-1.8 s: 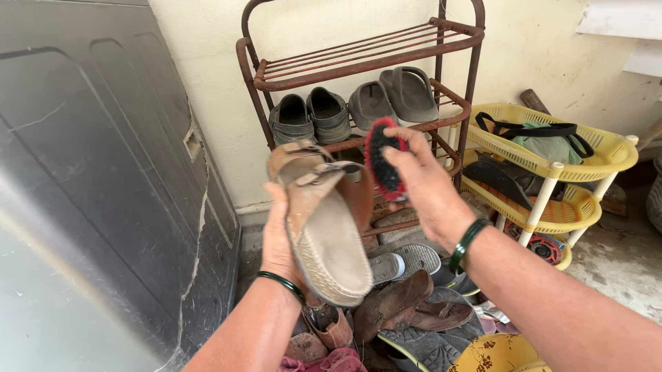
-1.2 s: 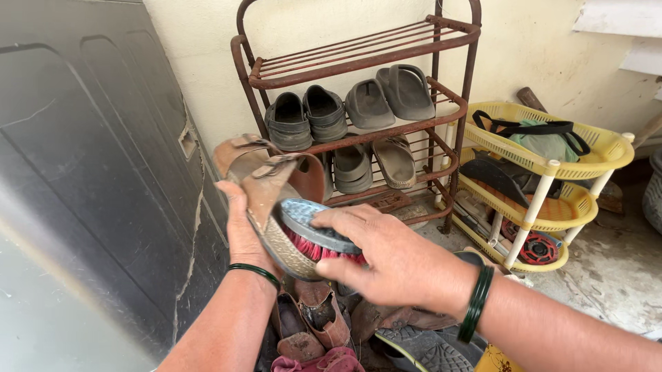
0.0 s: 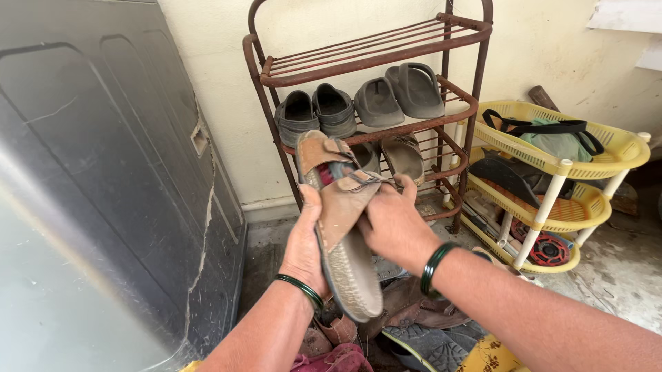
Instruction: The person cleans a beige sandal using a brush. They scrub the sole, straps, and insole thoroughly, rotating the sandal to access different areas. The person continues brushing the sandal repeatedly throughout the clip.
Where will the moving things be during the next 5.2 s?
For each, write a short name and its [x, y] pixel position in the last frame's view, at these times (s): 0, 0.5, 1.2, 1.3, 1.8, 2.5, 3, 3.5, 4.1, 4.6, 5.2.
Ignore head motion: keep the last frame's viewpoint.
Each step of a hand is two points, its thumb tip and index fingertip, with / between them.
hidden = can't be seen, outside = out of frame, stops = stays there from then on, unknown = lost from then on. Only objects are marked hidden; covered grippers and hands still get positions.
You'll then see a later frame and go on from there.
beige two-strap sandal: [339, 219] [349, 217] [335, 216] [314, 204] [329, 218] [310, 209] [305, 207] [333, 219] [298, 211] [324, 220] [276, 195]
red and black bristled scrub brush: [333, 176] [337, 177] [338, 182] [335, 233] [332, 179] [334, 217] [330, 229] [347, 207] [324, 231] [347, 222] [401, 161]
left hand: [303, 184]/[349, 191] [310, 190]/[356, 195] [305, 186]/[335, 185] [276, 175]/[318, 175] [288, 185]/[337, 190] [271, 179]/[324, 184] [263, 177]/[320, 180] [299, 186]/[332, 194] [261, 176]/[307, 183] [287, 182]/[333, 191] [221, 171]/[270, 163]
right hand: [364, 217]/[353, 208] [362, 217]/[347, 192] [354, 238]/[344, 213] [340, 263]/[334, 226] [349, 234]/[334, 213] [342, 258]/[326, 219] [336, 266]/[333, 228] [353, 235]/[348, 218] [338, 267]/[327, 232] [355, 236]/[339, 217] [427, 149]/[414, 149]

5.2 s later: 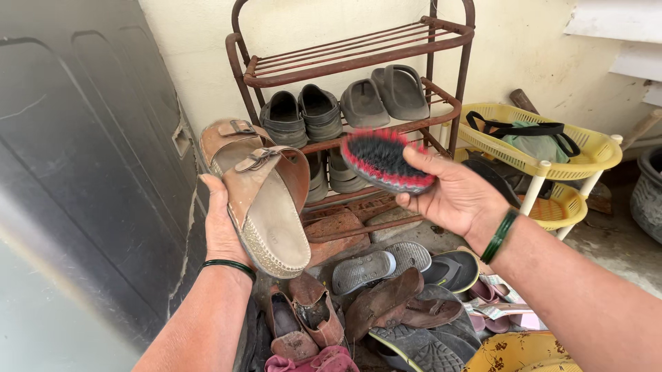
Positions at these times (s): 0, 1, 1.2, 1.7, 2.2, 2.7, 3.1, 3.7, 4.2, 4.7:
beige two-strap sandal: [261, 196] [292, 187] [287, 191] [295, 201] [298, 215] [319, 225] [313, 220] [371, 225] [372, 251] [356, 254]
red and black bristled scrub brush: [385, 161] [362, 256] [381, 146] [405, 113] [395, 158] [398, 168] [371, 182] [385, 171] [371, 188] [389, 189]
left hand: [204, 173]/[254, 165] [287, 170]/[239, 166] [285, 174]/[228, 177] [293, 176]/[239, 186] [273, 173]/[304, 179] [299, 198]/[334, 206] [281, 179]/[316, 190] [359, 217]/[314, 173] [355, 223]/[345, 192] [326, 212]/[326, 229]
right hand: [410, 149]/[398, 149] [369, 255]/[365, 229] [419, 141]/[400, 134] [418, 151]/[402, 158] [408, 150]/[411, 150] [416, 151]/[417, 151] [375, 188]/[362, 178] [392, 175]/[392, 176] [376, 201]/[375, 196] [394, 190]/[394, 176]

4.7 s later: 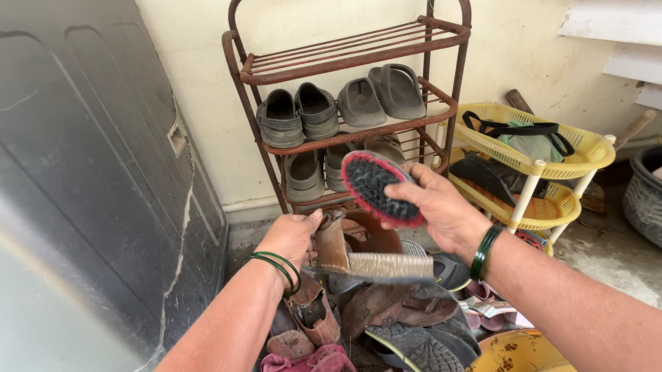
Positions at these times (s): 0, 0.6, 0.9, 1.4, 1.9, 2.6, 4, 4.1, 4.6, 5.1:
beige two-strap sandal: [350, 253] [340, 260] [317, 255] [317, 257] [317, 251] [310, 258] [304, 265] [287, 242] [296, 242] [309, 259]
red and black bristled scrub brush: [383, 188] [372, 205] [354, 204] [338, 216] [348, 210] [327, 233] [319, 236] [307, 261] [342, 201] [318, 215]
left hand: [320, 211]/[320, 228] [324, 213]/[326, 229] [296, 205]/[300, 211] [291, 204]/[300, 210] [292, 197]/[299, 204] [290, 202]/[295, 209] [275, 216]/[279, 214] [266, 218]/[272, 218] [297, 238]/[266, 197] [314, 254]/[274, 187]
right hand: [387, 189]/[387, 176] [373, 185]/[361, 176] [350, 225]/[343, 184] [336, 241]/[318, 215] [346, 230]/[339, 197] [336, 264]/[313, 239] [331, 275]/[302, 248] [330, 300]/[298, 283] [338, 216]/[333, 181] [327, 242]/[309, 214]

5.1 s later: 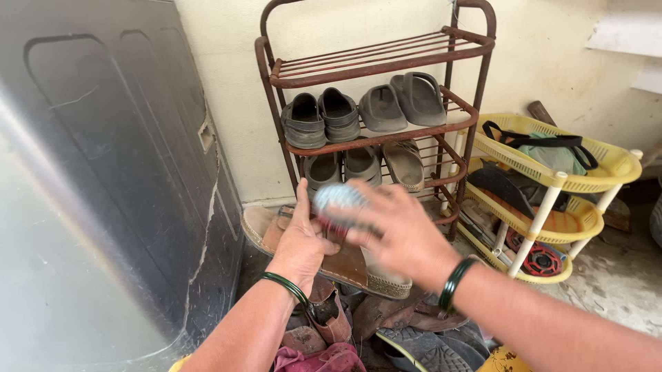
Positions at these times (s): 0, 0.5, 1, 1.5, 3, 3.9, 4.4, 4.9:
beige two-strap sandal: [333, 253] [340, 259] [342, 253] [339, 254] [373, 261] [345, 245] [339, 246] [339, 248]
red and black bristled scrub brush: [344, 210] [350, 211] [360, 204] [355, 210] [384, 189] [385, 211] [396, 224] [395, 218]
left hand: [339, 248]/[301, 182] [333, 246]/[295, 186] [327, 244]/[287, 193] [321, 244]/[286, 191] [356, 211]/[373, 219] [387, 259]/[392, 218] [390, 256]/[391, 210] [381, 226]/[385, 206]
right hand: [352, 237]/[336, 209] [356, 237]/[340, 209] [362, 235]/[343, 208] [356, 237]/[337, 210] [392, 222]/[387, 174] [380, 217]/[374, 188] [384, 212]/[393, 188] [387, 236]/[381, 203]

